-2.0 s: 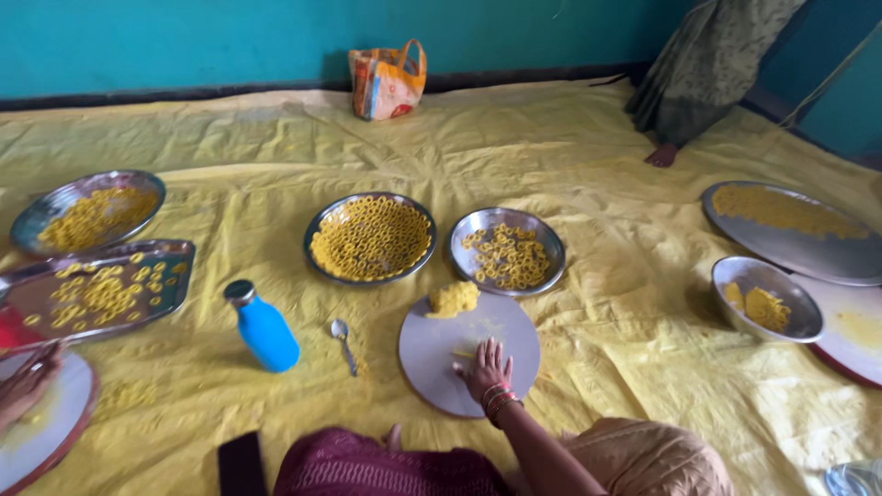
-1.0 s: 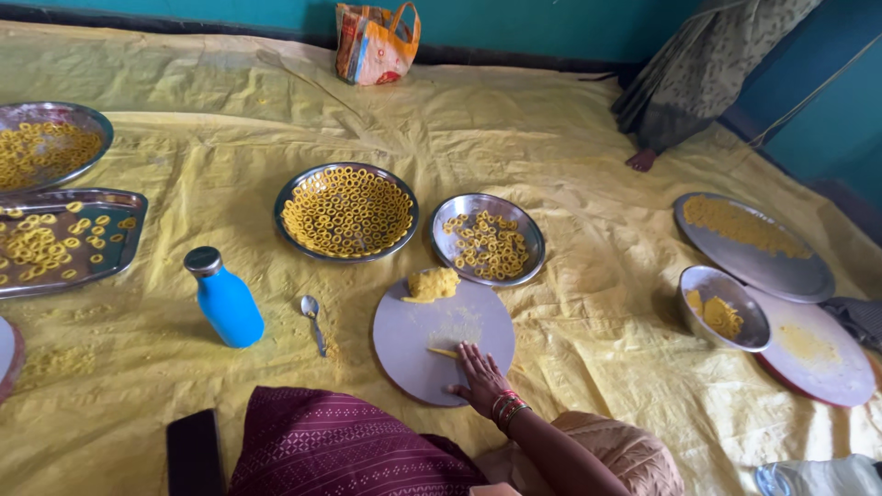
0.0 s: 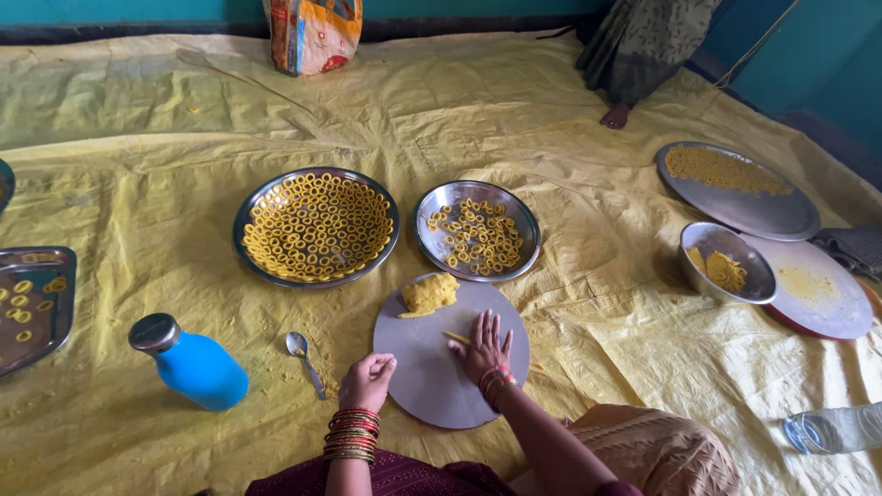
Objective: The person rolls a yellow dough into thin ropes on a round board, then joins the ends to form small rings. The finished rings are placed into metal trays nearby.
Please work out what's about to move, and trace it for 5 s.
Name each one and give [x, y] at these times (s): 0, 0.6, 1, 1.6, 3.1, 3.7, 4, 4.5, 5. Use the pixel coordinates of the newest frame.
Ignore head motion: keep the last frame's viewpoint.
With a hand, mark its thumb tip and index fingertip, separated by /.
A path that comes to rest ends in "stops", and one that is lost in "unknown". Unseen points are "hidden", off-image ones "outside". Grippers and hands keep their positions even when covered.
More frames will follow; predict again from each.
thin yellow dough rope: [469, 343] [467, 353] [463, 388] [480, 368] stops
left hand: [401, 349]/[396, 347] [408, 366]/[398, 362] [412, 365]/[402, 360] [360, 379]/[360, 372] [606, 445]/[639, 437] outside/[625, 462] [379, 467]/[354, 453] [315, 472]/[310, 466] outside
right hand: [439, 337]/[479, 302] [425, 355]/[464, 312] [414, 427]/[450, 367] [632, 485]/outside [679, 489]/outside [659, 413]/[633, 405] [742, 382]/[762, 385] [568, 359]/[573, 356] [505, 463]/[505, 460]

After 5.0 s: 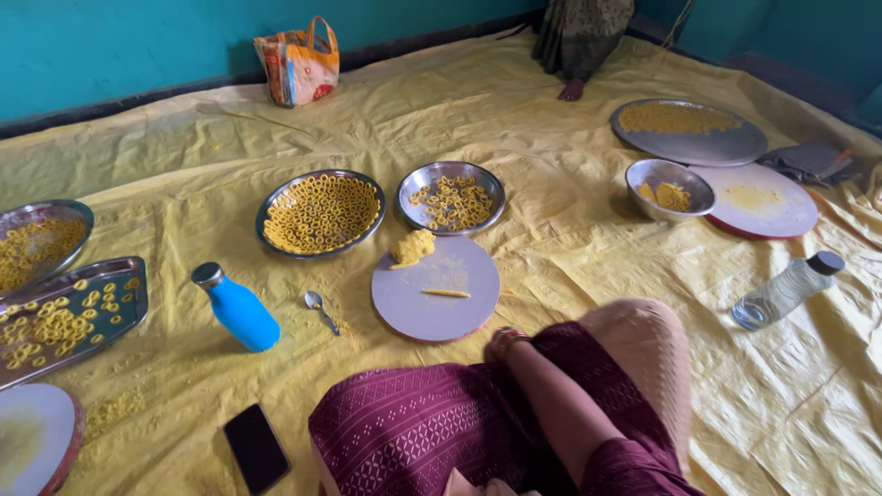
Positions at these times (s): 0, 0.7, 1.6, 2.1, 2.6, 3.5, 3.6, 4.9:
thin yellow dough rope: [445, 292] [445, 292] [446, 274] [439, 284] stops
left hand: [327, 433]/[330, 416] [319, 405]/[312, 398] [412, 313]/[411, 316] [407, 316]/[402, 311] [406, 315]/[398, 312] [346, 322]/[341, 312] [301, 360]/[295, 353] [401, 315]/[389, 312]
right hand: [471, 356]/[475, 358] [496, 375]/[512, 377] [434, 310]/[460, 272] [426, 324]/[455, 288] [426, 330]/[453, 292] [420, 325]/[435, 290] stops

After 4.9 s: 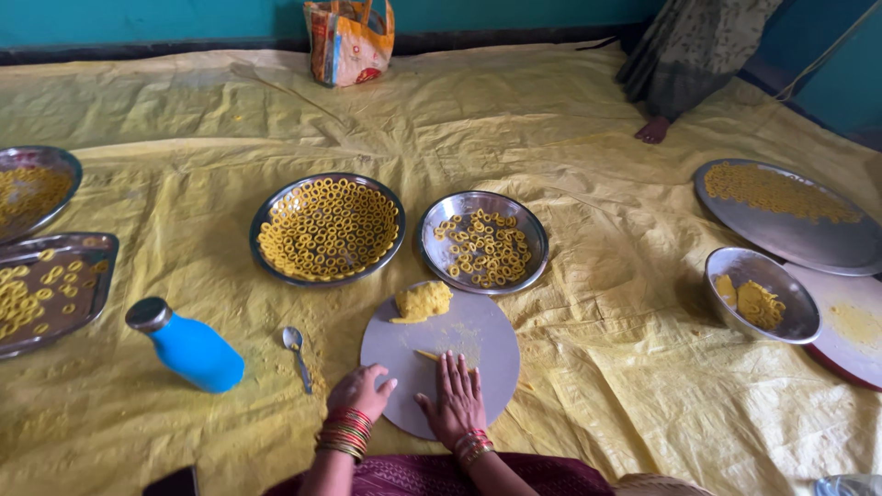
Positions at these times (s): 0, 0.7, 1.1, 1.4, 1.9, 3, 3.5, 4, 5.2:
thin yellow dough rope: [446, 361] [457, 355] [456, 372] [460, 360] [465, 341] [465, 365] [457, 383] [476, 362] [468, 370]
left hand: [396, 379]/[383, 368] [404, 377]/[405, 362] [403, 376]/[400, 361] [404, 373]/[400, 357] [399, 370]/[401, 356] [406, 379]/[410, 367] [409, 386]/[412, 373] stops
right hand: [415, 392]/[446, 348] [425, 369]/[462, 330] [412, 399]/[440, 351] [417, 372]/[453, 333] [436, 339]/[475, 310] [433, 386]/[469, 348] [423, 424]/[463, 380] [455, 373]/[496, 342] [448, 392]/[487, 357]

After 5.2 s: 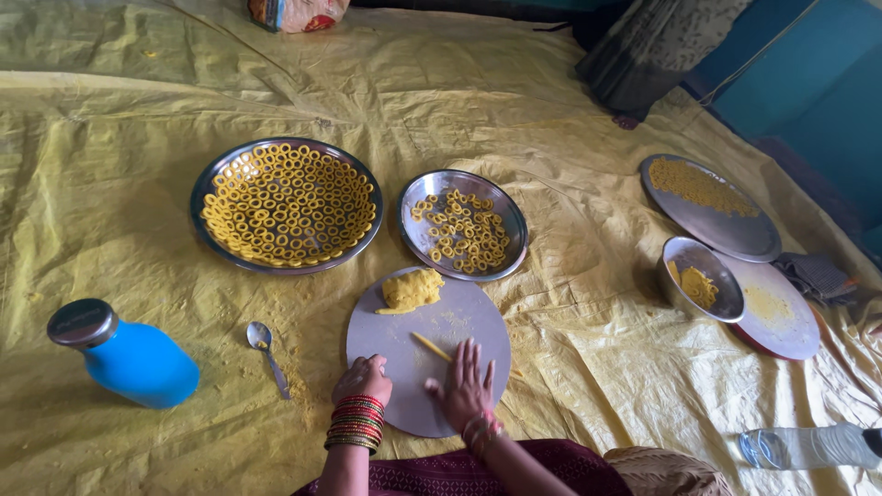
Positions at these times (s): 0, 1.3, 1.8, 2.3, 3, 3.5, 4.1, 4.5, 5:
thin yellow dough rope: [444, 355] [452, 345] [447, 346] [445, 355] [440, 364] [439, 362] [432, 383] stops
left hand: [380, 372]/[381, 362] [373, 352]/[377, 340] [372, 355]/[375, 343] [372, 363]/[375, 349] [380, 373]/[365, 357] [369, 386]/[364, 381] [382, 409]/[373, 383] [392, 406]/[383, 364] [386, 400]/[402, 349]
right hand: [425, 380]/[462, 341] [398, 345]/[437, 310] [396, 347]/[431, 311] [405, 370]/[440, 328] [404, 390]/[434, 340] [395, 393]/[433, 347] [407, 402]/[427, 352] [446, 374]/[458, 344] [441, 396]/[441, 385]

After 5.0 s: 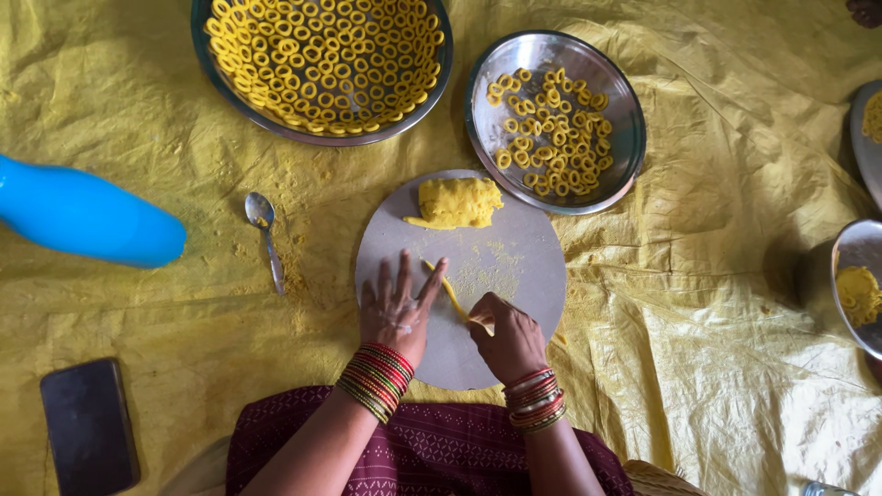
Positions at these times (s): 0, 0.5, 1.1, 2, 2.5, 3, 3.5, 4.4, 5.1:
thin yellow dough rope: [458, 306] [459, 307] [441, 298] [458, 278] [454, 276] [460, 281] [455, 292] [476, 268] [475, 267]
left hand: [408, 309]/[439, 259] [431, 301]/[429, 299] [396, 260]/[392, 242] [179, 363]/[165, 357] [410, 296]/[404, 281] [406, 285]/[412, 284] [378, 268]/[380, 257] [401, 241]/[395, 249] [404, 243]/[396, 248]
right hand: [470, 326]/[474, 314] [490, 317]/[482, 305] [422, 333]/[449, 275] [389, 320]/[430, 261] [405, 312]/[430, 258] [495, 290]/[497, 283] [430, 342]/[458, 282] [417, 291]/[447, 238] [414, 286]/[441, 233]

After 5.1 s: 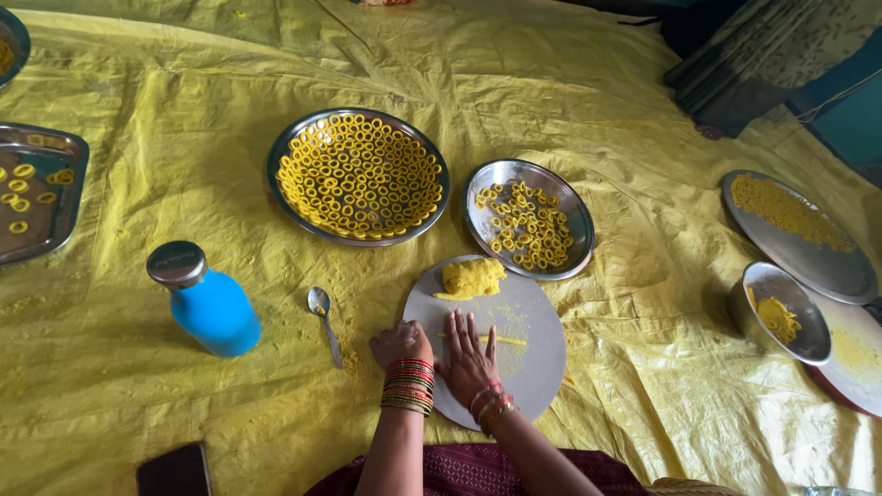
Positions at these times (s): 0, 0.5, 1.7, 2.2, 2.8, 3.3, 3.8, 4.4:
thin yellow dough rope: [482, 338] [481, 367] [482, 372] [482, 364] [481, 351] [483, 340] [483, 362] [484, 372]
right hand: [433, 362]/[450, 314] [436, 387]/[463, 336] [441, 409]/[477, 357] [444, 397]/[481, 346] [449, 373]/[485, 326] [454, 353]/[486, 308] [457, 399]/[491, 346] [463, 415]/[494, 362]

